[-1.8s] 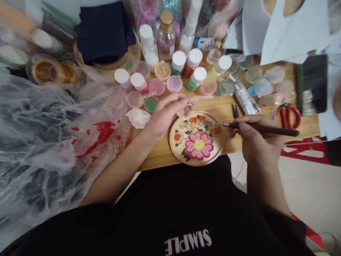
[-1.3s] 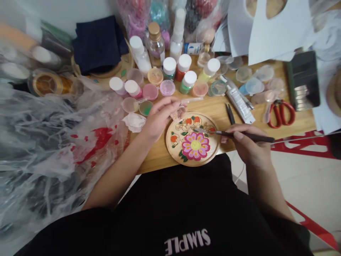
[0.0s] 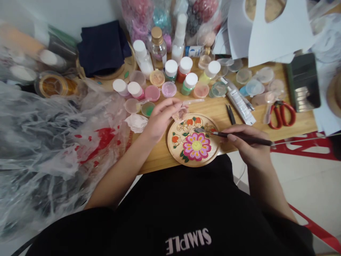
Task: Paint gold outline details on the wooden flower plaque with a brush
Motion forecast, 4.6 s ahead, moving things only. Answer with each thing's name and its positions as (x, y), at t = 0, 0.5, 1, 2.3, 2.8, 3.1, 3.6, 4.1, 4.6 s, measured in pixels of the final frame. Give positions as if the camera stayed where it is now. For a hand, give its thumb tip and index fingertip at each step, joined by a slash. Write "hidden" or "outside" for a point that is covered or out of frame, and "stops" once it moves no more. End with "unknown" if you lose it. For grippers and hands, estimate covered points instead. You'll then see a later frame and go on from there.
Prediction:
right hand: (225, 135)/(225, 132) (228, 132)/(228, 130) (223, 142)/(222, 138) (225, 139)/(224, 136) (227, 140)/(226, 135) (225, 139)/(225, 135) stops

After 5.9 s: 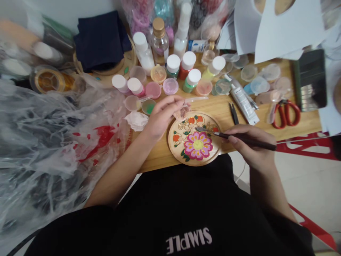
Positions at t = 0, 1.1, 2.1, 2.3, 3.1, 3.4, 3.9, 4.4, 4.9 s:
dark-handled palette knife: (237, 138) (237, 139) (241, 141) (243, 142) (247, 135) (245, 134) (238, 133) (241, 132) (238, 132)
right hand: (227, 137)/(227, 134) (227, 137)/(226, 134) (229, 142)/(227, 137) (231, 141)/(230, 135) (239, 130)/(238, 129) (236, 131)/(237, 129) (230, 130)/(231, 128) stops

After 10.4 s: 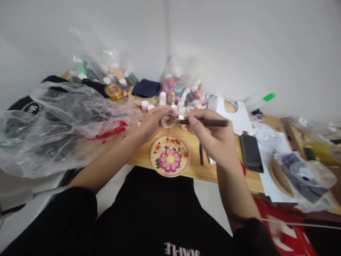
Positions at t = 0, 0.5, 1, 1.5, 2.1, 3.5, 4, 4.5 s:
dark-handled palette knife: (197, 122) (178, 96) (171, 108) (159, 128) (197, 121) (194, 125) stops
small clear cup of pale pink paint: (168, 120) (158, 104) (149, 104) (146, 133) (175, 121) stops
left hand: (173, 107)/(175, 115) (162, 96)/(164, 101) (148, 98)/(155, 104) (151, 120)/(150, 124) (179, 112)/(178, 116) (178, 115)/(178, 119) stops
right hand: (190, 119)/(186, 124) (169, 95)/(171, 101) unknown

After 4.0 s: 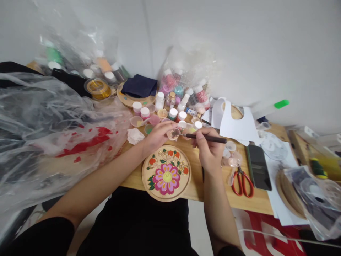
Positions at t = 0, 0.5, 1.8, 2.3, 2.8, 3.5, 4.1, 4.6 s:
dark-handled palette knife: (201, 137) (202, 138) (206, 137) (198, 142) (196, 142) (194, 140) stops
right hand: (197, 133)/(194, 136) (198, 134)/(194, 137) (208, 129)/(206, 136) (195, 140)/(193, 144) (194, 138)/(192, 143) (189, 130)/(190, 142) (189, 130)/(188, 140) (189, 129)/(190, 142)

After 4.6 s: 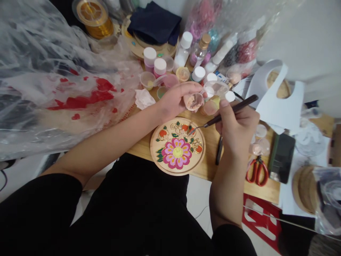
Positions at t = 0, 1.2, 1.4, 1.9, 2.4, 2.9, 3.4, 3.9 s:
dark-handled palette knife: (223, 115) (229, 159) (227, 159) (225, 155) (219, 153) stops
small clear cup of pale pink paint: (193, 100) (197, 114) (205, 116) (206, 121) stops
left hand: (200, 86)/(205, 93) (209, 108)/(206, 114) (216, 110)/(213, 116) (222, 117)/(214, 122) (219, 115)/(214, 121) stops
right hand: (224, 98)/(217, 117) (242, 157)/(229, 156) (245, 158)/(227, 156) (241, 154)/(224, 153) (232, 151)/(220, 152) stops

